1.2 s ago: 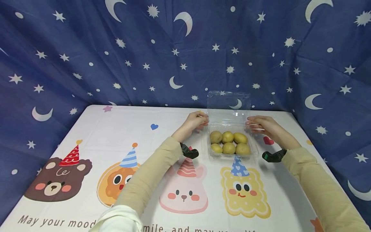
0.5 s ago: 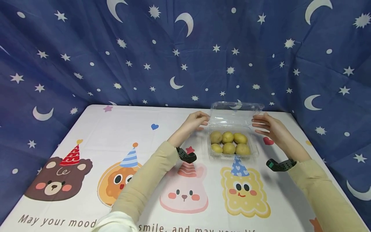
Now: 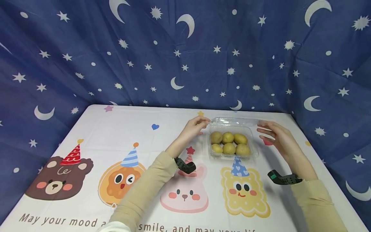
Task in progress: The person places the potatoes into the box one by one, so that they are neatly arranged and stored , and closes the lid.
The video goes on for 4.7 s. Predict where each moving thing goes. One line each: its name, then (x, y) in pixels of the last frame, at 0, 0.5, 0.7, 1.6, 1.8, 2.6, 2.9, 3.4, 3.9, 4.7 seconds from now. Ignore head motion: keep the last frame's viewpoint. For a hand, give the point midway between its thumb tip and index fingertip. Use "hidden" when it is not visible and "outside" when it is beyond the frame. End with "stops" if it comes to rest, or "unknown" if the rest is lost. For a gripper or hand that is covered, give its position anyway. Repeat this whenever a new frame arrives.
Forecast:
left hand: (208, 122) (210, 129) (210, 132) (208, 139) (209, 141) (211, 148) stops
right hand: (262, 123) (262, 133) (261, 136) (257, 145) (257, 146) (253, 155) stops

